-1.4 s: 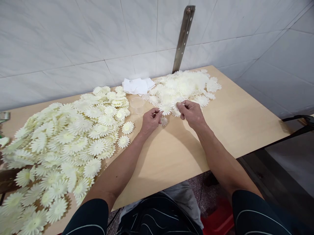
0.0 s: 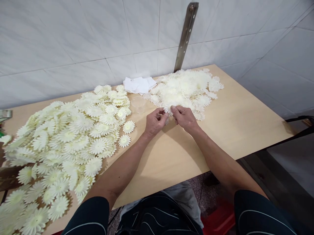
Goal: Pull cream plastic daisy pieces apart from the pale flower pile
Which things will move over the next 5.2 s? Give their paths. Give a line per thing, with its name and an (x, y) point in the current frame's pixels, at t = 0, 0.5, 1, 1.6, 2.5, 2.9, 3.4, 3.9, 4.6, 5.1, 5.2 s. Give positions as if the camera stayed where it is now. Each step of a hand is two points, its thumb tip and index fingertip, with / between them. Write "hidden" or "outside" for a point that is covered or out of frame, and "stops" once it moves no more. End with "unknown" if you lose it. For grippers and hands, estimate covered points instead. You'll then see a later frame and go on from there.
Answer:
layered cream plastic daisy: (168, 112) (168, 112) (169, 110) (170, 110) (178, 113) hidden hidden hidden (154, 125) stops
left hand: (171, 112)/(166, 112) (168, 109)/(165, 115) (168, 108)/(164, 114) (168, 108)/(165, 113) (172, 116)/(176, 118) (130, 128)/(129, 122) (132, 130)/(129, 121) (132, 128)/(123, 136) (154, 122)/(149, 131) (156, 123)/(153, 123) (155, 123)/(151, 125)
right hand: (170, 105)/(178, 117) (167, 107)/(173, 115) (175, 101)/(178, 111) (180, 99)/(178, 102) (187, 106)/(189, 103) (177, 106)/(176, 103) (164, 121)/(161, 120) (164, 119)/(161, 119) (152, 131)/(148, 119) (154, 125)/(151, 125) (153, 127)/(150, 119)

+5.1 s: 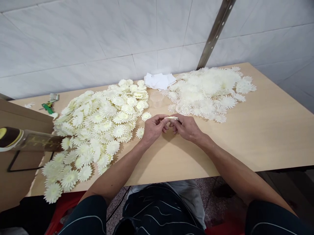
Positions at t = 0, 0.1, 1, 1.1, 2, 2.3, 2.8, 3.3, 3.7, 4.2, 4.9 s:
layered cream plastic daisy: (171, 118) (171, 118) (171, 119) (169, 121) (180, 122) (184, 120) (194, 116) (184, 121) (176, 120) (171, 126) (168, 124)
left hand: (172, 117)/(169, 118) (171, 117)/(167, 119) (171, 117)/(168, 126) (172, 117)/(170, 127) (150, 120)/(156, 116) (147, 119)/(154, 117) (152, 115)/(156, 115) (167, 124)/(171, 124) (173, 123)/(172, 121) (172, 122)/(170, 123) (168, 118)/(166, 121)
right hand: (170, 119)/(166, 119) (168, 121)/(166, 114) (165, 124)/(166, 109) (166, 123)/(166, 115) (173, 112)/(177, 121) (176, 111)/(180, 112) (191, 98)/(193, 114) (181, 116)/(183, 113) (170, 121)/(169, 117) (174, 130)/(164, 113) (166, 121)/(169, 123)

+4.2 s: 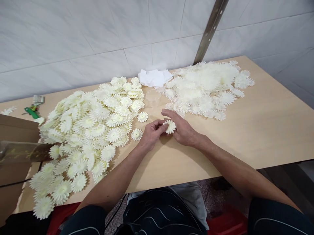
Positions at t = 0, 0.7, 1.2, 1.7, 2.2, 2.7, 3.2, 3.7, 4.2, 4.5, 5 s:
layered cream plastic daisy: (170, 127) (166, 124) (164, 121) (165, 125) (165, 123) (167, 122) (165, 122) (168, 125) (166, 122) (163, 122) (181, 112)
left hand: (171, 123)/(169, 124) (166, 119)/(164, 121) (164, 118)/(161, 119) (165, 119)/(163, 121) (164, 118)/(162, 119) (170, 122)/(163, 118) (165, 120)/(161, 119) (169, 122)/(165, 121) (164, 117)/(162, 125) (165, 118)/(163, 125) (168, 120)/(168, 124)
right hand: (173, 130)/(161, 113) (164, 122)/(167, 123) (167, 118)/(166, 121) (165, 124)/(166, 124) (167, 119)/(165, 124) (169, 124)/(169, 122) (167, 120)/(166, 119) (162, 120)/(168, 123) (163, 128)/(159, 113) (162, 125)/(156, 116) (218, 80)/(213, 101)

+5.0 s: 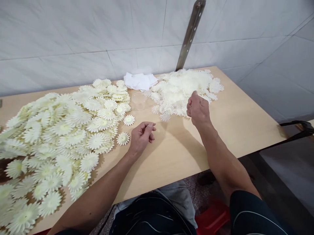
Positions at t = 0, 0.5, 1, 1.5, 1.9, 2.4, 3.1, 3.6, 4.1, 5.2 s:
layered cream plastic daisy: (166, 114) (183, 103) (157, 126) (155, 127) (157, 126) (157, 127) (155, 126) (157, 120) (160, 120) (157, 122)
left hand: (154, 122)/(155, 126) (160, 127)/(157, 130) (155, 123)/(152, 127) (155, 123)/(152, 127) (153, 122)/(151, 125) (154, 121)/(153, 124) (157, 124)/(153, 124) (158, 117)/(154, 120) (161, 115)/(156, 117) (160, 115)/(155, 120)
right hand: (196, 86)/(193, 104) (176, 104)/(178, 98) (153, 133)/(147, 116) (151, 126)/(160, 128) (154, 126)/(162, 129) (154, 125)/(161, 128) (151, 126)/(161, 130) (154, 121)/(162, 128) (157, 120)/(165, 125) (186, 101)/(186, 111)

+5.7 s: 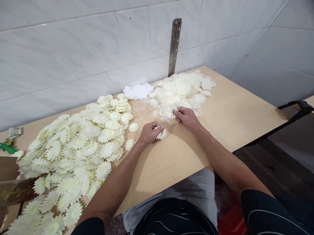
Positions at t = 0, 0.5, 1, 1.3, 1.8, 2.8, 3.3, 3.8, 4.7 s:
cream plastic daisy piece: (172, 112) (167, 117) (164, 123) (164, 123) (163, 122) (164, 120) (162, 122) (163, 123) (160, 120)
left hand: (169, 126)/(161, 131) (165, 123)/(162, 124) (162, 122)/(160, 128) (162, 123)/(161, 128) (162, 123)/(160, 128) (162, 121)/(159, 128) (161, 121)/(159, 128) (161, 120)/(160, 127) (159, 121)/(158, 125)
right hand: (172, 110)/(176, 114) (166, 114)/(172, 120) (162, 119)/(167, 123) (160, 121)/(170, 126) (161, 119)/(169, 126) (192, 90)/(194, 96) (157, 118)/(170, 122) (158, 119)/(172, 123) (159, 115)/(171, 124)

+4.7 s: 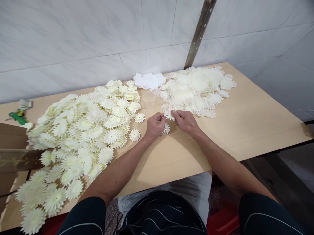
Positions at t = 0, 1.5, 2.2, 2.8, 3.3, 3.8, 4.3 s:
thin cream plastic daisy piece: hidden hidden hidden hidden (186, 107) (171, 110) (169, 111)

